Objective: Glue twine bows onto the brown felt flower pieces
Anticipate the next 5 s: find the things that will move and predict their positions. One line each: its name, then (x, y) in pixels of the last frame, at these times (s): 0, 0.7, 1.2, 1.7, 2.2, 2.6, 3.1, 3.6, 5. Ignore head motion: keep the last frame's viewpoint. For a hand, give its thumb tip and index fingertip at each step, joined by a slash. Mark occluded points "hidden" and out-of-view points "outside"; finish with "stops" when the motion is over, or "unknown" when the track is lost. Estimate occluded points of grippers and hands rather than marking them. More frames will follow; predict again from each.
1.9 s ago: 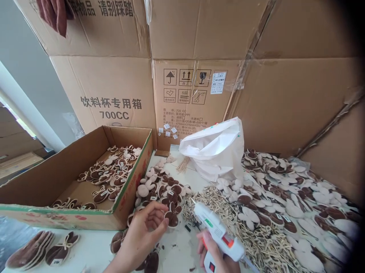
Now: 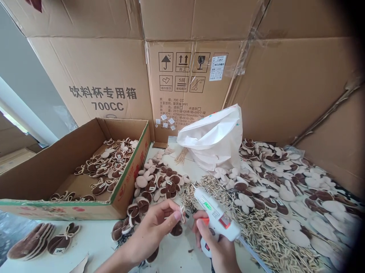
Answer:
white hot glue gun: (215, 215) (210, 221) (208, 219) (211, 210) (208, 214) (206, 217) (204, 217) (200, 217) (205, 217)
twine bow: (182, 212) (189, 223) (189, 225) (192, 241) (187, 228) (187, 229) (187, 230) (186, 224) (186, 226)
left hand: (181, 210)/(182, 219) (190, 225)/(187, 223) (190, 225)/(193, 224) (190, 234)/(195, 241) (182, 227)/(190, 231) (183, 229)/(191, 229) (184, 228)/(188, 231) (181, 232)/(189, 235) (184, 230)/(186, 231)
right hand: (200, 217)/(196, 218) (193, 223)/(191, 225) (192, 220)/(190, 226) (195, 212)/(195, 219) (193, 219)/(191, 221) (192, 220)/(189, 222) (190, 220)/(188, 226) (189, 220)/(186, 224) (191, 220)/(190, 230)

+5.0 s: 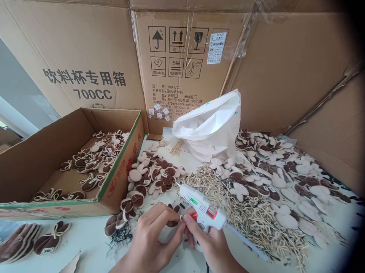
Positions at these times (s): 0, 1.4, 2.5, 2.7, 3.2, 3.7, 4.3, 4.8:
white hot glue gun: (201, 209) (201, 209) (199, 210) (199, 209) (199, 209) (196, 211) (194, 213) (196, 214)
left hand: (180, 222)/(182, 224) (179, 218)/(179, 226) (178, 220)/(177, 228) (178, 225)/(179, 223) (175, 219)/(179, 220) (175, 219)/(174, 230) (173, 218)/(169, 232) (168, 216)/(165, 228)
right hand: (187, 212)/(187, 221) (186, 211)/(187, 221) (184, 215)/(184, 218) (184, 215)/(184, 218) (183, 216)/(184, 219) (180, 216)/(183, 220) (178, 219)/(181, 225) (179, 222)/(181, 227)

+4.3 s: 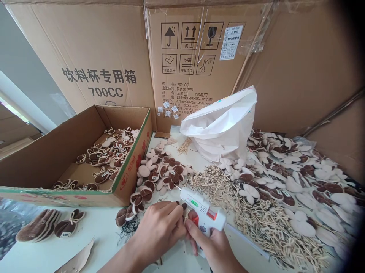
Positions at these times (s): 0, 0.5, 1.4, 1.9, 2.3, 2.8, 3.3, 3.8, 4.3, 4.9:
white hot glue gun: (202, 212) (204, 213) (205, 212) (207, 217) (212, 212) (219, 204) (213, 205) (210, 206) (213, 203) (210, 206)
twine bow: (186, 216) (187, 216) (190, 213) (189, 217) (195, 210) (202, 202) (195, 205) (190, 213) (183, 201) (189, 210)
left hand: (181, 214)/(177, 227) (176, 212)/(173, 224) (185, 218)/(185, 221) (186, 220)/(178, 232) (171, 208)/(166, 219) (167, 193)/(167, 194) (183, 214)/(183, 212) (191, 221)/(191, 217) (177, 201)/(177, 203) (184, 207)/(186, 210)

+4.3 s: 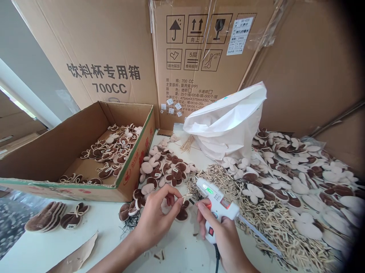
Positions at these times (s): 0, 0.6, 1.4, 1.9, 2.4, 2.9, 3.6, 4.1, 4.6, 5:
white hot glue gun: (216, 202) (214, 204) (213, 202) (212, 202) (216, 201) (214, 201) (207, 195) (204, 194) (203, 194) (214, 198)
twine bow: (186, 199) (192, 208) (191, 208) (186, 206) (192, 211) (188, 207) (186, 205) (185, 208) stops
left hand: (180, 199)/(180, 201) (187, 204)/(189, 208) (186, 211)/(193, 205) (189, 209)/(185, 207) (194, 216)/(190, 214) (184, 207)/(188, 207) (181, 202)/(182, 205) (179, 204)/(183, 207) (177, 204)/(182, 208) (175, 207)/(184, 208)
right hand: (200, 200)/(200, 208) (196, 207)/(196, 209) (197, 204)/(197, 210) (195, 205)/(196, 210) (194, 209)/(198, 203) (193, 209)/(197, 203) (188, 202)/(193, 198) (188, 204)/(192, 199) (186, 204)/(191, 200) (195, 200)/(197, 201)

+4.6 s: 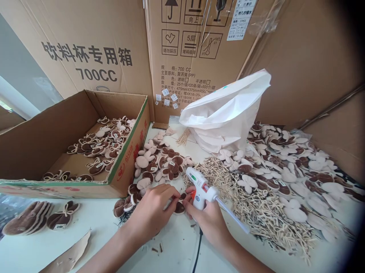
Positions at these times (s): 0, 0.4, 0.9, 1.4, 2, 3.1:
white hot glue gun: (200, 187) (212, 190) (215, 191) (213, 192) stops
left hand: (175, 197)/(180, 201) (173, 200)/(182, 201) (180, 209)/(179, 208) (180, 211)/(175, 212) (180, 208)/(183, 198) (177, 201)/(176, 200)
right hand: (184, 197)/(188, 193) (194, 192)/(195, 194) (200, 193)/(198, 196) stops

